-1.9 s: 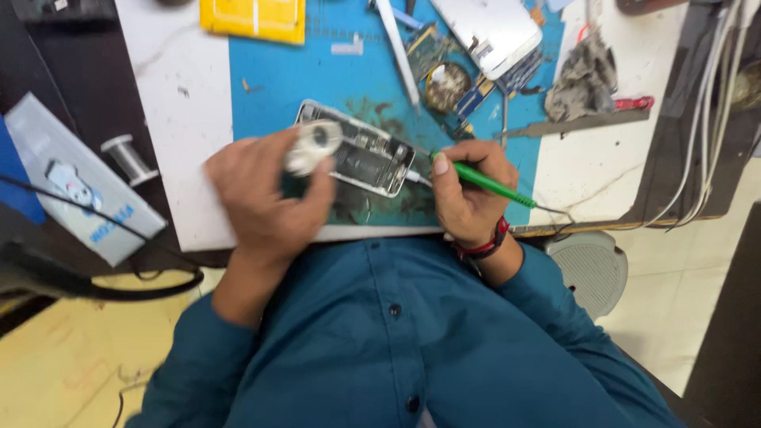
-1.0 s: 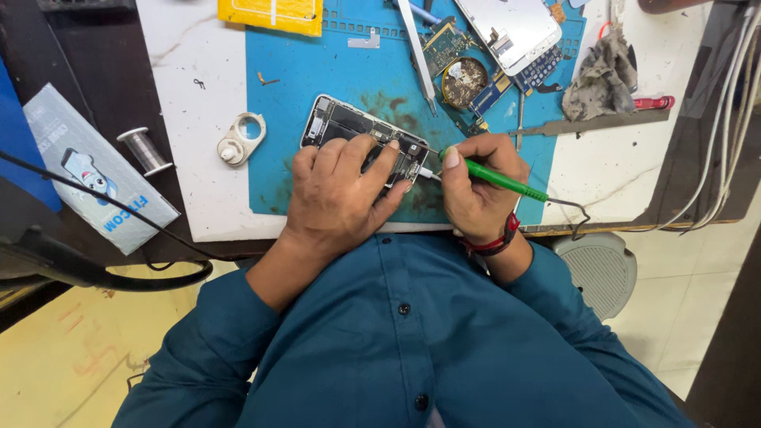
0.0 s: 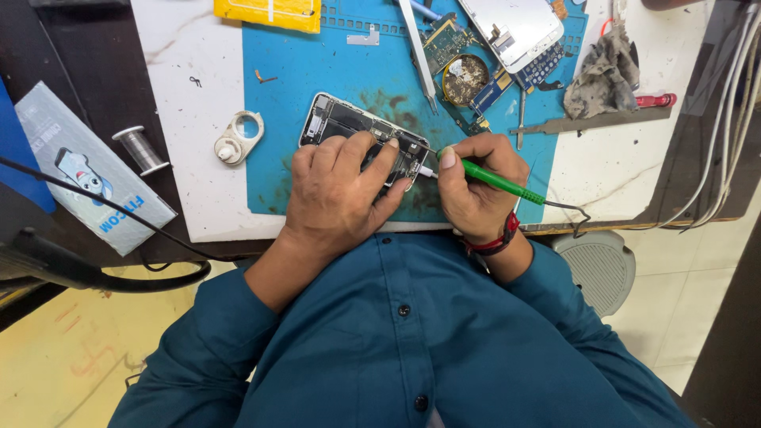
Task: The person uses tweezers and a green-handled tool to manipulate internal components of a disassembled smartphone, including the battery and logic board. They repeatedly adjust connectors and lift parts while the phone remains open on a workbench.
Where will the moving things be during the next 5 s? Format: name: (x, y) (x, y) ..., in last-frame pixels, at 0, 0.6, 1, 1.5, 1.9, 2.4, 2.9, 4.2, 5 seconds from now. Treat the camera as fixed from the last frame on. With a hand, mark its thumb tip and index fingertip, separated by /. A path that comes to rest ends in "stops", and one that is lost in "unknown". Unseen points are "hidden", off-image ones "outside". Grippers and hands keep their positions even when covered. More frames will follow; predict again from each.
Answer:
green soldering iron: (489, 177) (488, 179) (488, 179) (488, 179) (488, 179) (487, 178) (522, 149) (501, 151) (500, 152)
right hand: (448, 150)/(458, 153) (447, 151)/(458, 154) (447, 150)/(458, 154) (446, 151)/(457, 155) (447, 151)/(458, 155) (448, 150)/(459, 154) (501, 120)/(511, 117) (481, 123)/(490, 122) (481, 124)/(492, 123)

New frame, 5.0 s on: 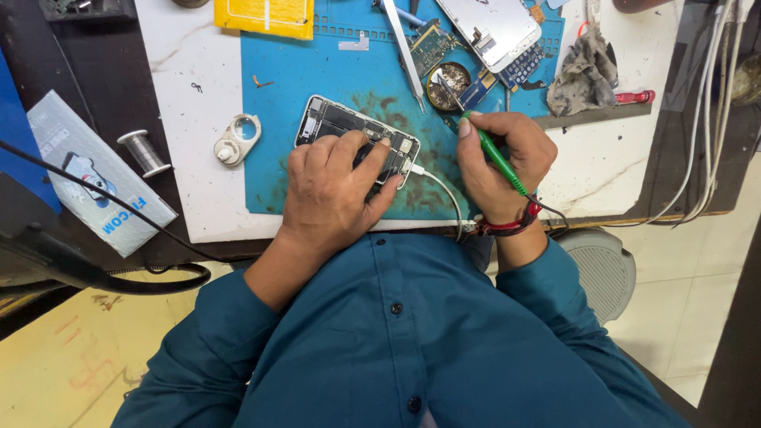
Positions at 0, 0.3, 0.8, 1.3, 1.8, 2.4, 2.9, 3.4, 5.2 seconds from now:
right hand: (468, 120)/(478, 118) (468, 120)/(478, 118) (468, 120)/(478, 118) (467, 121)/(476, 119) (465, 121)/(475, 119) (466, 119)/(475, 117) (461, 141)/(465, 132) (466, 139)/(467, 131) (449, 138)/(453, 147)

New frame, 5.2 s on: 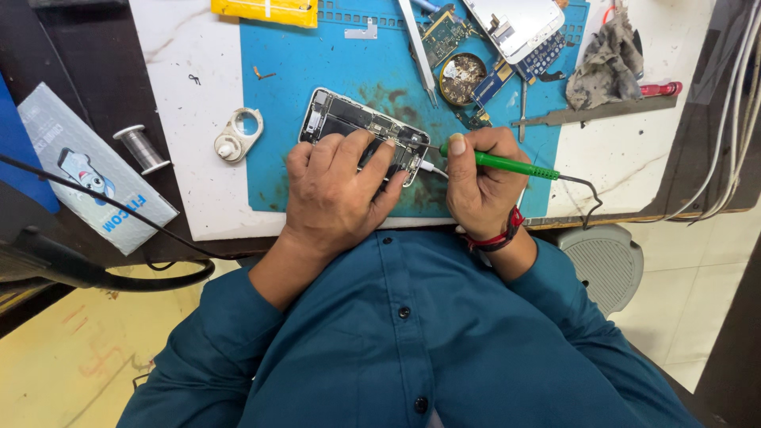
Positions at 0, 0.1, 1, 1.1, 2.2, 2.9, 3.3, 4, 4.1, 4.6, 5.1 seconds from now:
green soldering iron: (493, 160) (494, 161) (493, 157) (492, 157) (491, 157) (490, 156) (490, 156) (489, 157) (496, 160) (472, 198) (506, 145)
white charging cable: (439, 171) (439, 171) (439, 171) (439, 171) (439, 171) (439, 171) (439, 171) (439, 171) (439, 171) (434, 197) (461, 175)
left hand: (402, 176)/(390, 143) (402, 175)/(390, 143) (402, 176)/(392, 135) (402, 176)/(391, 135) (402, 175)/(391, 136) (402, 175)/(392, 136) (401, 174)/(391, 135) (401, 173)/(391, 134) (401, 176)/(391, 137) (376, 184)/(360, 104) (387, 177)/(354, 109)
right hand: (458, 140)/(462, 149) (458, 140)/(462, 149) (457, 134)/(460, 139) (456, 135)/(459, 141) (453, 135)/(459, 142) (453, 135)/(459, 142) (453, 134)/(458, 141) (453, 134)/(458, 141) (459, 137)/(464, 143) (445, 176)/(455, 166) (484, 120)/(487, 97)

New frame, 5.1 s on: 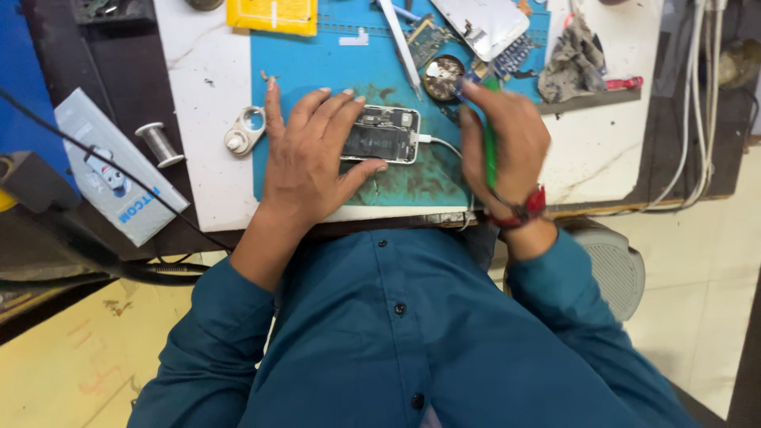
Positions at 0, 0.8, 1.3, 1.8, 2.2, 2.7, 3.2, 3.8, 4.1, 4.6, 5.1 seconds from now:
green soldering iron: (490, 125) (504, 8) (636, 78) (504, 133) (454, 106) (462, 148) (458, 106) (453, 106) (471, 190) (454, 202) (454, 204)
opened white smartphone: (360, 132) (364, 126) (381, 61) (391, 76) (387, 74) (382, 72) (380, 68) (375, 51) (376, 64) stops
green circuit board: (426, 42) outside (586, 8) (397, 122) (378, 139) stops
white charging cable: (447, 145) (468, 155) (497, 94) (447, 114) stops
round flux tin: (444, 78) (453, 39) hidden hidden hidden hidden hidden hidden hidden hidden hidden
left hand: (385, 164)/(355, 102) (382, 157)/(357, 98) (401, 100)/(379, 37) (385, 139)/(389, 118) (372, 149)/(364, 117) (388, 168)/(370, 117) (387, 169)/(371, 122) (387, 168)/(371, 121) (387, 168)/(370, 123) (386, 167)/(368, 118) (385, 165)/(376, 135)
right hand: (470, 106)/(469, 81) (449, 11)/outside (585, 14)/(654, 34) (453, 133)/(491, 113) (423, 120)/(441, 79) (428, 152)/(443, 118) (425, 117)/(442, 75) (422, 124)/(440, 76) (451, 177)/(454, 153) (433, 184)/(445, 176) (429, 186)/(440, 182)

